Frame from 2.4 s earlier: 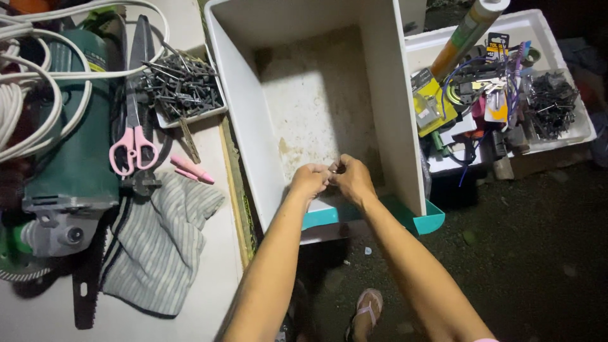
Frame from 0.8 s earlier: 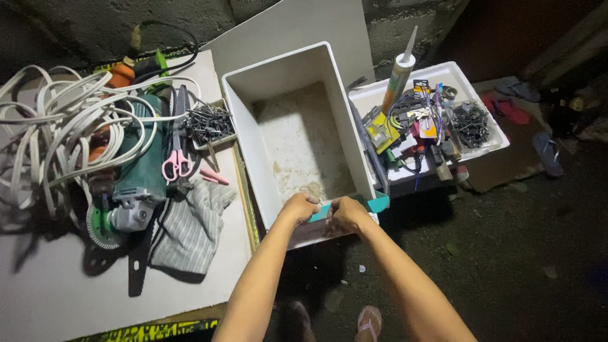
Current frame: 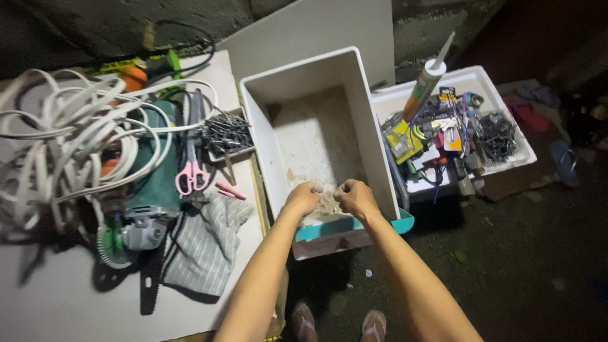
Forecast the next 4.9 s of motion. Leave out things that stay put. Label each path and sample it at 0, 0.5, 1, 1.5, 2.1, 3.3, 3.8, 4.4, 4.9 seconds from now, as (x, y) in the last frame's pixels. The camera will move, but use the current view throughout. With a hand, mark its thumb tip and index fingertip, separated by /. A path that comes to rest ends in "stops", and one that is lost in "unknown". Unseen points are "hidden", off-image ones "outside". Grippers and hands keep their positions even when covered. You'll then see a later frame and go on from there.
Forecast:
left hand: (321, 196)/(320, 192) (228, 137)/(230, 123) (215, 148)/(216, 133) (307, 178)/(306, 165) (307, 212)/(307, 207) (314, 210)/(313, 209) (316, 185)/(317, 189) (341, 203)/(337, 205) (380, 256)/(376, 254)
right hand: (336, 194)/(338, 196) (261, 137)/(263, 137) (257, 136)/(255, 134) (328, 179)/(335, 170) (344, 200)/(349, 197) (314, 205)/(311, 206) (321, 187)/(320, 184) (341, 203)/(342, 197) (379, 252)/(378, 246)

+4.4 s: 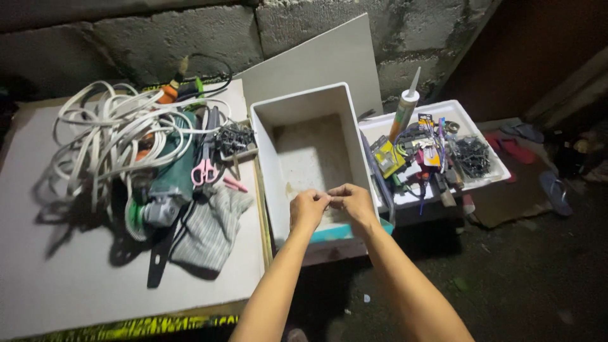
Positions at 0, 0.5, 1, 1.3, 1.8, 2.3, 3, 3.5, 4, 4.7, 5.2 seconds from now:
white plastic drawer with teal front: (312, 163) (312, 163) (312, 163) (312, 163) (312, 163) (312, 163) (317, 157) (320, 151) (318, 149) (317, 147) (319, 155)
left hand: (328, 197)/(326, 200) (363, 244)/(360, 244) (464, 248)/(458, 241) (488, 244)/(486, 231) (385, 182)/(388, 174) (312, 150)/(316, 145) (287, 154)/(291, 139) (291, 149)/(292, 138) (290, 147)/(293, 137) (288, 147)/(290, 137) (291, 161)/(284, 156)
right hand: (329, 199)/(330, 195) (364, 245)/(364, 241) (459, 246)/(459, 239) (480, 236)/(479, 228) (396, 183)/(394, 178) (351, 148)/(351, 143) (347, 130)/(340, 116) (346, 124)/(340, 111) (345, 124)/(339, 111) (340, 120)/(335, 111) (345, 142)/(343, 139)

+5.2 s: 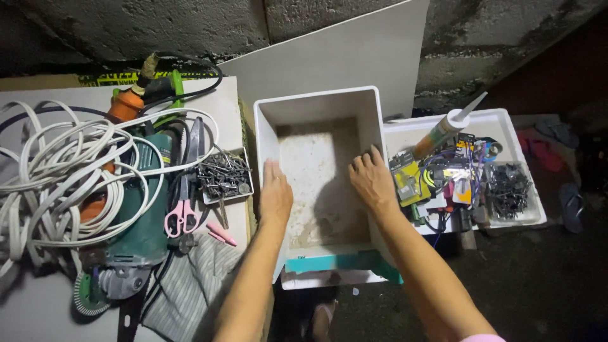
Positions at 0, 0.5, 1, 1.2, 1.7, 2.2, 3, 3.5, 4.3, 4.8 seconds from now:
left hand: (287, 187)/(279, 176) (306, 233)/(315, 211) (303, 236)/(315, 212) (301, 243)/(313, 214) (304, 241)/(314, 215) (302, 231)/(312, 218) (303, 249)/(295, 227) (307, 237)/(306, 234) (306, 245)/(299, 230) (301, 223)/(297, 214)
right hand: (358, 173)/(356, 166) (349, 234)/(351, 225) (347, 233)/(348, 226) (343, 239)/(345, 225) (343, 234)/(350, 221) (345, 240)/(344, 227) (326, 244)/(323, 240) (320, 237)/(316, 228) (320, 241)/(316, 237) (298, 249)/(299, 244)

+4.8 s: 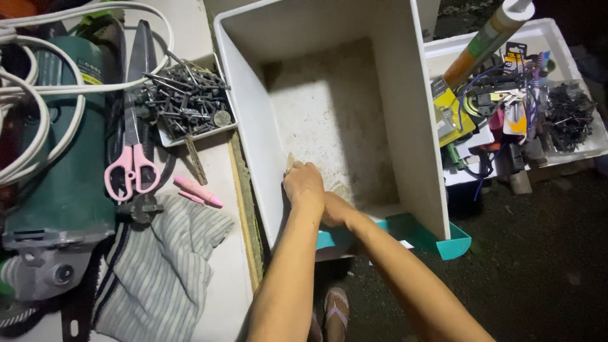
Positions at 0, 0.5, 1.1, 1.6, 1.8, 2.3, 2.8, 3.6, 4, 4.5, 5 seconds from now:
left hand: (311, 180)/(304, 169) (314, 175)/(310, 171) (306, 190)/(304, 190) (305, 189)/(305, 188) (306, 186)/(305, 188) (306, 186)/(305, 188) (337, 166)/(338, 164) outside outside (523, 223)/(514, 198) (343, 181)/(335, 158)
right hand: (309, 213)/(309, 207) (332, 185)/(331, 181) (302, 211)/(301, 205) (304, 205)/(306, 207) (303, 209)/(304, 208) (304, 204)/(304, 201) (358, 174)/(359, 170) outside outside (579, 243)/(572, 238) (443, 178)/(450, 158)

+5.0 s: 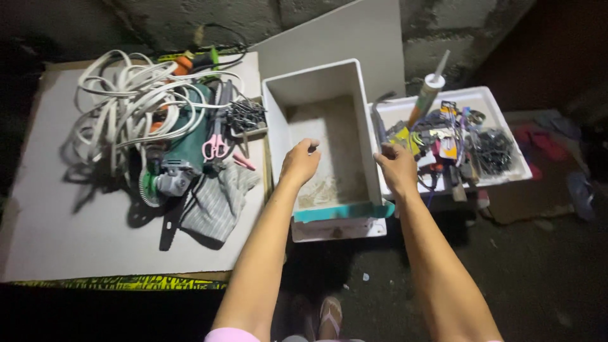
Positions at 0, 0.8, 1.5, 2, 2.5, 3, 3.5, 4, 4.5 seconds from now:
white plastic drawer with teal front: (323, 144) (321, 142) (322, 137) (330, 139) (336, 135) (335, 139) (336, 140) (343, 136) (347, 128)
left hand: (317, 151)/(316, 142) (299, 123)/(298, 114) (298, 132)/(302, 115) (302, 130)/(306, 120) (305, 103)/(309, 95) (305, 102)/(310, 96) (307, 106)/(312, 98) (309, 97)/(319, 91) (330, 73)/(333, 68)
right hand: (375, 155)/(382, 146) (357, 116)/(359, 111) (367, 115)/(367, 94) (379, 121)/(384, 94) (384, 112)/(395, 93) (383, 116)/(393, 97) (384, 119)/(393, 101) (391, 121)/(401, 105) (388, 118)/(395, 103)

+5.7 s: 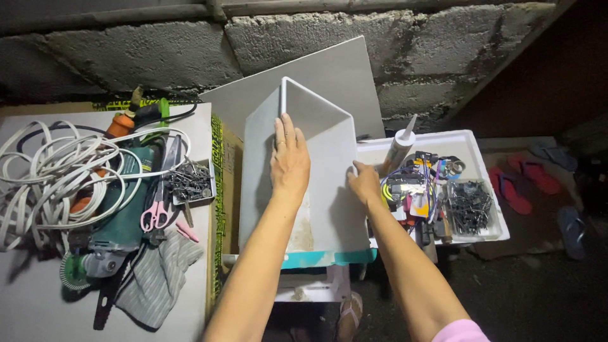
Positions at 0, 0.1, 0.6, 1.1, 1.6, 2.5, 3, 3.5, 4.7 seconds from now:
white plastic drawer with teal front: (304, 181) (304, 180) (299, 182) (303, 175) (308, 198) (305, 200) (304, 202) (301, 204) (308, 190)
left hand: (295, 149)/(294, 127) (295, 152)/(295, 129) (321, 182)/(322, 168) (323, 195)/(325, 178) (321, 205)/(325, 181) (315, 211)/(320, 187) (317, 209)/(322, 187) (319, 214)/(324, 188) (269, 193)/(264, 178)
right hand: (348, 173)/(355, 159) (351, 182)/(357, 164) (346, 185)/(351, 167) (356, 190)/(362, 175) (360, 205)/(363, 187) (355, 217)/(357, 194) (354, 219)/(357, 196) (346, 217)/(350, 203) (351, 203)/(356, 197)

